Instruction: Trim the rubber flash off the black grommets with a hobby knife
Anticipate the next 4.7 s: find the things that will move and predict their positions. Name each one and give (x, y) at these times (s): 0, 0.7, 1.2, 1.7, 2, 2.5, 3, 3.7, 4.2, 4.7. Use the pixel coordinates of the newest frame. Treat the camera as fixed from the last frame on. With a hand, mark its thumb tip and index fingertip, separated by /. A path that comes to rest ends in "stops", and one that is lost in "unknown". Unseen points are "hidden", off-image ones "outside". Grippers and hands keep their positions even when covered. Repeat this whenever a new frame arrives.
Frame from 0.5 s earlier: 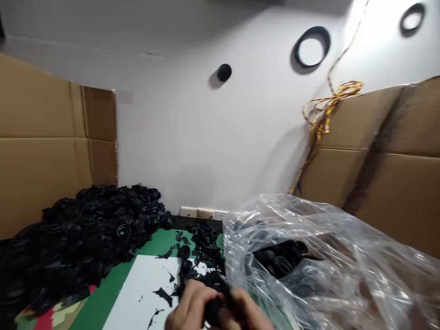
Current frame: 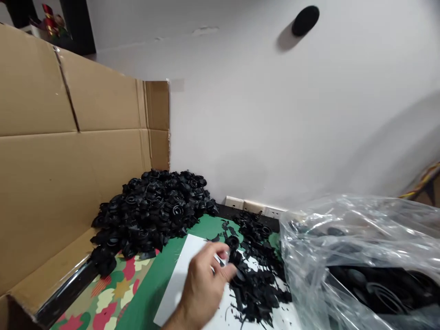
black-handled hobby knife: hidden (276, 269) (258, 273) (253, 278) (255, 282) (237, 260) (269, 229) (251, 281) (265, 241) (279, 266)
black ribbed rubber grommet: (232, 245) (235, 247) (233, 264) (231, 277) (233, 274) (224, 268) (226, 284) (233, 276) (223, 288) (238, 289)
left hand: (234, 265)/(235, 253) (234, 234)/(235, 243) (230, 239)/(229, 253) (236, 272)/(226, 289) (242, 273)/(239, 292) (236, 281)/(233, 283) (240, 289)/(226, 295) (236, 264)/(240, 277) (229, 276)/(226, 296) (240, 305)/(230, 300)

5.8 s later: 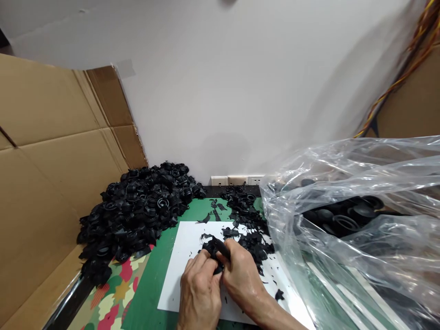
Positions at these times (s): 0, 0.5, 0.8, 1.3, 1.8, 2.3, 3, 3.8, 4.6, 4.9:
black-handled hobby knife: (221, 248) (237, 238) (245, 247) (212, 284) (246, 244) (237, 279) (234, 261) (239, 259) (250, 249) (239, 254)
black ribbed rubber grommet: (217, 259) (210, 263) (209, 263) (211, 266) (212, 266) (218, 267) (221, 264) (202, 260) (206, 262) (213, 266)
left hand: (215, 274)/(229, 276) (215, 270)/(214, 269) (214, 269)/(214, 272) (209, 272)/(217, 278) (216, 272)/(215, 272) (218, 265)/(220, 255) (228, 276)/(221, 253) (204, 258)/(200, 246) (209, 266)/(206, 251) (218, 275)/(213, 254)
right hand: (221, 252)/(227, 260) (236, 239)/(242, 247) (233, 246)/(232, 255) (229, 267)/(222, 272) (236, 244)/(237, 257) (235, 266)/(228, 276) (224, 261)/(231, 274) (239, 267)/(244, 274) (237, 248)/(237, 258) (229, 253)/(230, 265)

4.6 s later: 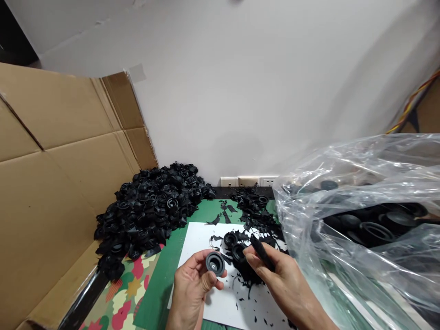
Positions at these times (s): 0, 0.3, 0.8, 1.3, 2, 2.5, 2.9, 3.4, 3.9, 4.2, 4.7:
black-handled hobby knife: (262, 253) (251, 258) (246, 258) (254, 256) (252, 256) (249, 260) (249, 266) (233, 292) (255, 263) (249, 269) (245, 275)
black ribbed rubber grommet: (215, 264) (222, 268) (230, 276) (228, 274) (229, 275) (230, 279) (227, 279) (228, 283) (223, 273) (227, 277) (229, 280)
left hand: (219, 268)/(216, 252) (228, 278)/(222, 256) (237, 284)/(229, 262) (234, 278)/(230, 265) (236, 277)/(229, 272) (237, 283)/(229, 271) (236, 288)/(226, 271) (247, 303)/(234, 278) (228, 282)/(223, 266) (231, 288)/(224, 267) (238, 293)/(228, 270)
right hand: (248, 252)/(248, 262) (240, 256)/(241, 269) (235, 264)/(239, 275) (234, 263)/(234, 271) (232, 263)/(234, 275) (233, 270)/(234, 278) (236, 267)/(240, 282) (248, 291)/(238, 290) (242, 266)/(251, 280) (239, 267)/(242, 283) (249, 278)/(245, 280)

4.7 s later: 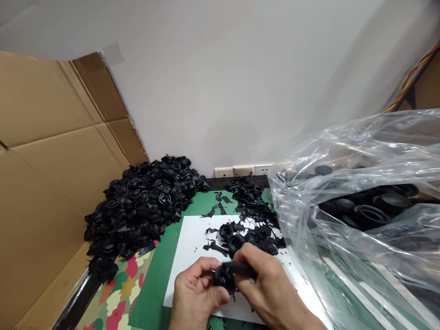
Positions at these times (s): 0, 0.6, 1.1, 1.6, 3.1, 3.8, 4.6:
black-handled hobby knife: (241, 270) (254, 249) (246, 252) (262, 239) (271, 254) (263, 266) (282, 269)
black ribbed rubber grommet: (224, 277) (218, 271) (222, 273) (221, 274) (218, 269) (222, 270) (221, 273)
left hand: (233, 292)/(222, 267) (223, 280)/(219, 259) (230, 291)/(222, 260) (229, 291)/(220, 260) (226, 285)/(217, 258) (230, 286)/(220, 259) (227, 289)/(221, 261)
right hand: (245, 273)/(240, 276) (240, 252)/(247, 264) (231, 257)/(237, 269) (243, 242)/(251, 257) (238, 261)/(239, 261) (229, 269)/(230, 271) (241, 267)/(240, 271)

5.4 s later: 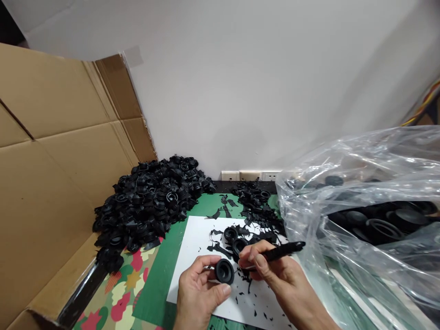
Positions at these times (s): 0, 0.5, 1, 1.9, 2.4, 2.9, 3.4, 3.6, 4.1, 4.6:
black-handled hobby knife: (276, 254) (267, 260) (242, 261) (246, 251) (247, 249) (245, 250) stops
left hand: (232, 285)/(221, 260) (231, 288)/(219, 264) (234, 284)/(228, 263) (234, 284)/(226, 261) (232, 278)/(223, 258) (228, 271)/(221, 256) (227, 267)/(222, 257) stops
right hand: (251, 252)/(249, 262) (250, 263)/(249, 270) (229, 272)/(234, 282) (235, 262)/(236, 275) (235, 261)/(238, 275) (234, 260)/(239, 276) (233, 258)/(236, 276) stops

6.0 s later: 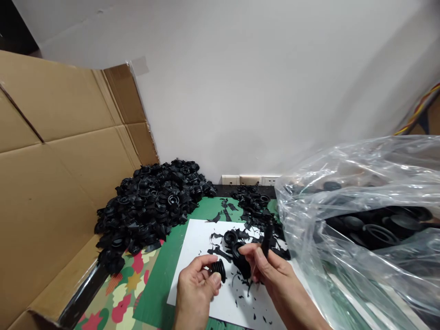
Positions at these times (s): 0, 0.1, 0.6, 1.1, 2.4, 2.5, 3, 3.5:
black-handled hobby knife: (267, 241) (268, 248) (279, 254) (278, 252) (278, 256) (280, 256) (282, 258) (276, 264)
black ribbed rubber grommet: (217, 270) (217, 270) (218, 271) (227, 279) (227, 271) stops
left hand: (222, 272)/(217, 260) (221, 272)/(217, 260) (223, 274)/(220, 262) (231, 282)/(239, 273) (235, 278)/(228, 263) (234, 278)/(227, 263) (232, 279)/(226, 264) (233, 281)/(230, 266)
right hand: (253, 246)/(242, 253) (256, 245)/(243, 255) (250, 259)/(245, 253) (256, 252)/(247, 253) (247, 255)/(245, 262) (248, 255)/(246, 260) (248, 259)/(247, 261) (240, 266)/(240, 270)

